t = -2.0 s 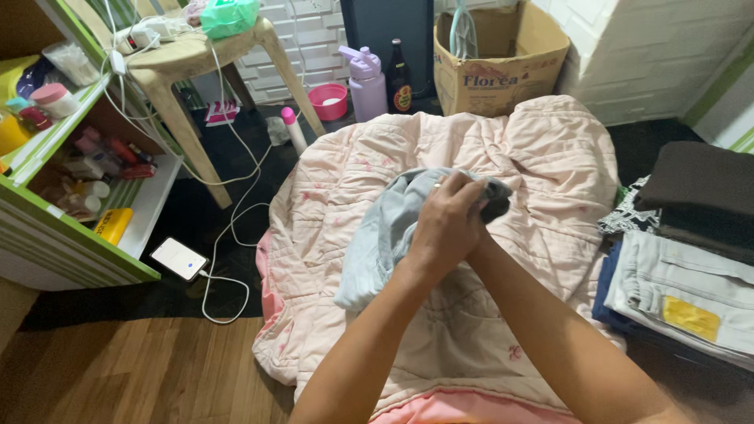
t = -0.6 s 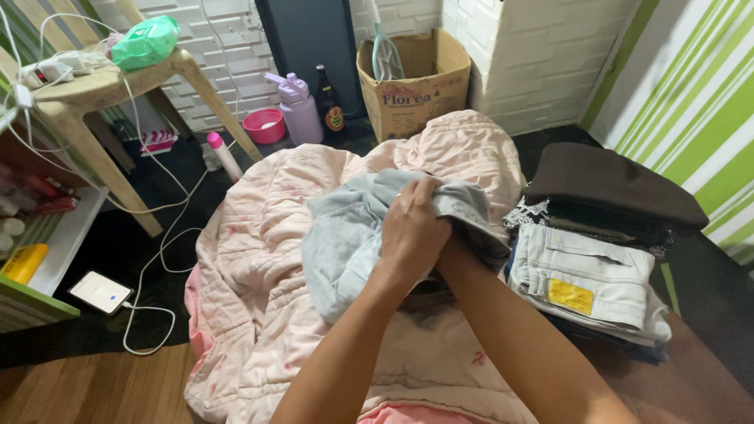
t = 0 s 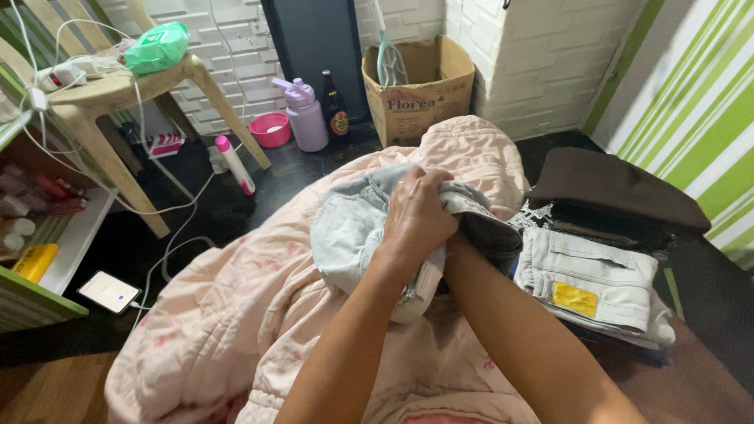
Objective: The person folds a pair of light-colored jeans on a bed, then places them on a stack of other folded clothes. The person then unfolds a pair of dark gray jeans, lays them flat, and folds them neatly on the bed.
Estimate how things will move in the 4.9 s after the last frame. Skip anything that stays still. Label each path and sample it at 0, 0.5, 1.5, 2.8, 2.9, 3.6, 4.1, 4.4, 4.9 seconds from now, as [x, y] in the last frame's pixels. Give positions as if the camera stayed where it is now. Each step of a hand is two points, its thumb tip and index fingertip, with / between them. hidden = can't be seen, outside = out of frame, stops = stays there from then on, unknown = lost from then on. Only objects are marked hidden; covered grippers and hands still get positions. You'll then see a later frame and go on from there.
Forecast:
dark gray jeans: [389, 224] [389, 207] [370, 169] [377, 226] [378, 228] [384, 229] [396, 229] [392, 224] [371, 232]
left hand: [446, 215]/[442, 172] [436, 226]/[441, 203] [370, 192]/[358, 141] [337, 211]/[342, 200] [340, 217]/[343, 207] [361, 211]/[377, 199] [374, 215]/[385, 200] [364, 204]/[369, 175] [362, 206]/[374, 202]
right hand: [459, 214]/[422, 187] [403, 192]/[422, 174] [364, 162]/[375, 143] [342, 250]/[340, 238] [346, 254]/[344, 244] [360, 226]/[356, 224] [367, 216]/[367, 212] [364, 198]/[370, 194] [362, 203]/[384, 203]

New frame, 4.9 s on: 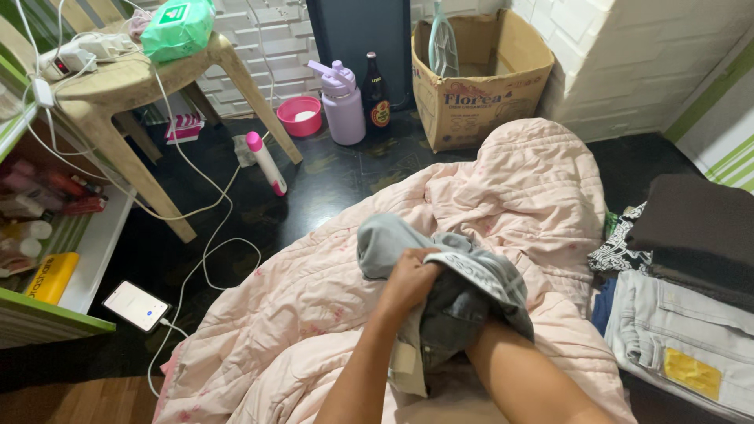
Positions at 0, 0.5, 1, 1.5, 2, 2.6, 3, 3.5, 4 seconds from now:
dark gray jeans: [450, 289] [401, 281] [382, 280] [403, 273] [413, 268] [420, 257] [414, 253] [363, 272] [338, 291]
left hand: [443, 261]/[456, 255] [327, 233]/[328, 219] [279, 256]/[281, 249] [395, 222]/[402, 229] [358, 215]/[354, 233] [350, 218]/[336, 217] [386, 239]/[396, 218] [223, 241]/[242, 218] [184, 287]/[189, 272]
right hand: [434, 247]/[460, 247] [390, 275]/[393, 263] [447, 258]/[446, 250] [421, 252]/[421, 241] [464, 258]/[459, 249] [553, 187]/[552, 188] [517, 164]/[514, 170] [414, 256]/[419, 249] [429, 269]/[436, 257]

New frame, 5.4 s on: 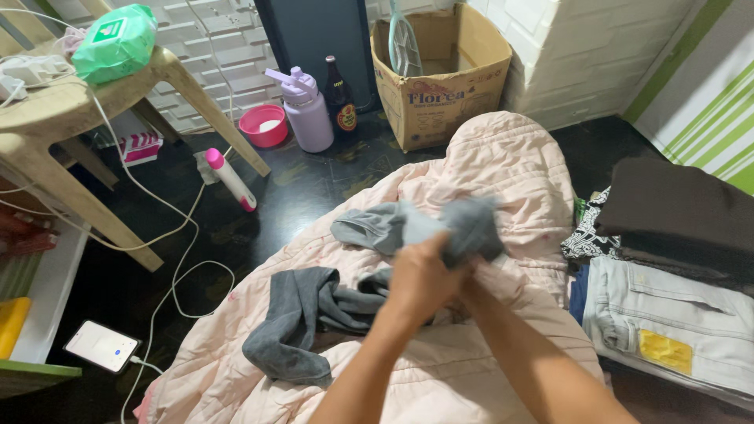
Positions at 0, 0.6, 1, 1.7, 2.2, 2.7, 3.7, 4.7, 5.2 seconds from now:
dark gray jeans: [371, 277] [405, 281] [426, 274] [432, 282] [436, 286] [433, 292] [437, 308] [388, 275] [378, 271]
left hand: [476, 262]/[452, 235] [488, 326]/[463, 306] [441, 234]/[421, 222] [425, 246]/[426, 243] [437, 252]/[434, 257] [436, 253]/[420, 234] [462, 278]/[458, 275] [348, 215]/[345, 221] [271, 233]/[269, 247]
right hand: [436, 253]/[423, 242] [437, 284]/[425, 275] [424, 262]/[416, 247] [422, 274]/[415, 256] [426, 286]/[420, 267] [430, 288]/[426, 266] [454, 314]/[452, 287] [398, 312]/[398, 259] [566, 254]/[544, 240]

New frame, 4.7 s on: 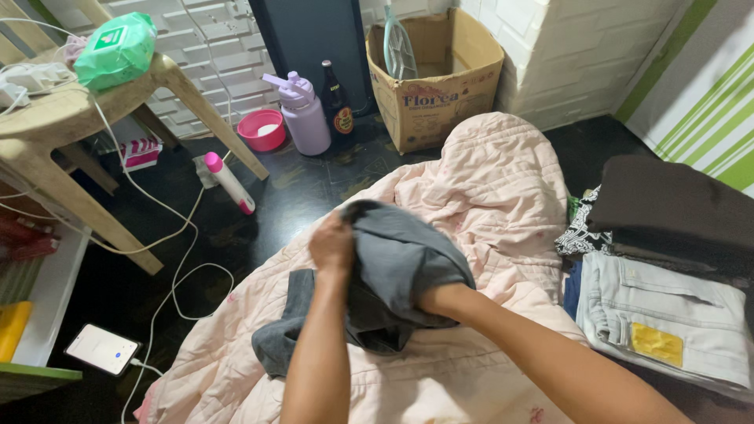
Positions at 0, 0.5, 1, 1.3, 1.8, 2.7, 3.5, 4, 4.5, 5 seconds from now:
dark gray jeans: [383, 273] [373, 269] [361, 276] [399, 265] [475, 198] [462, 233] [401, 227] [401, 230] [405, 222] [364, 240]
pink quilted blanket: [418, 351] [418, 351] [418, 351] [418, 351] [418, 351] [401, 244] [397, 299] [399, 311] [396, 334] [396, 334]
left hand: [344, 214]/[341, 221] [269, 233]/[267, 247] [247, 253]/[249, 273] [377, 215]/[379, 209] [405, 249]/[387, 222] [384, 226]/[370, 223] [269, 237]/[263, 241] [353, 232]/[339, 218] [379, 242]/[371, 236] [271, 257]/[278, 251]
right hand: [392, 309]/[394, 258] [556, 251]/[535, 238] [656, 178]/[676, 162] [443, 265]/[447, 221] [521, 156]/[540, 151] [483, 243]/[486, 227] [423, 215]/[431, 198] [417, 209]/[423, 192] [417, 207]/[420, 195] [422, 224]/[431, 229]

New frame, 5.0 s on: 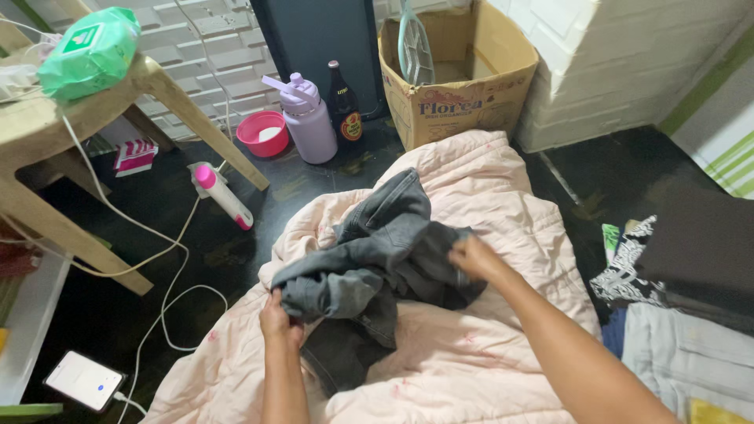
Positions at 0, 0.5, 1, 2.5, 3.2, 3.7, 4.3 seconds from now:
dark gray jeans: [377, 269] [423, 290] [418, 291] [449, 304] [447, 292] [456, 281] [431, 253]
left hand: [275, 286]/[282, 278] [417, 327]/[420, 313] [295, 277]/[294, 268] [371, 294]/[374, 303] [318, 262]/[320, 249] [309, 263]/[319, 236] [375, 307]/[381, 308]
right hand: [443, 254]/[453, 258] [450, 281]/[448, 276] [487, 223]/[481, 231] [534, 261]/[545, 252] [522, 242]/[531, 234] [597, 188]/[584, 190] [520, 270]/[525, 271]

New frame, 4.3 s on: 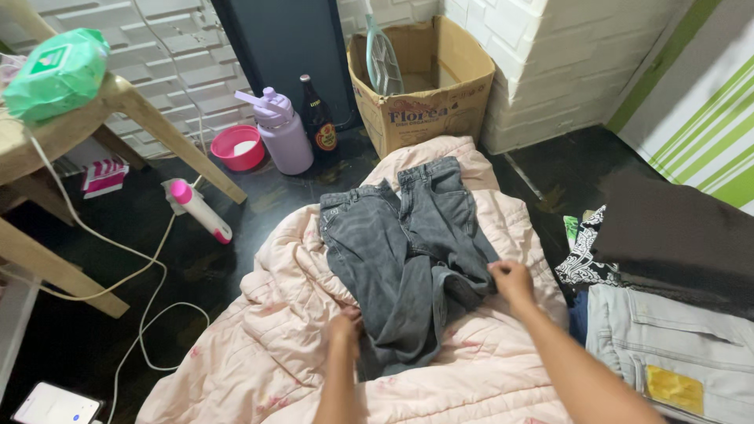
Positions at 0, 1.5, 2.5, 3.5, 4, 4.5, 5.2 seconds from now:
dark gray jeans: [406, 253] [413, 269] [437, 274] [442, 277] [437, 291] [423, 308] [410, 301]
left hand: [354, 309]/[360, 309] [368, 314]/[375, 323] [305, 289]/[305, 274] [366, 329]/[368, 324] [331, 302]/[339, 276] [239, 318]/[286, 309] [308, 333]/[291, 347]
right hand: [490, 264]/[495, 265] [402, 324]/[399, 327] [604, 238]/[600, 251] [479, 324]/[467, 304] [365, 315]/[366, 327] [383, 335]/[380, 310] [391, 391]/[382, 384]

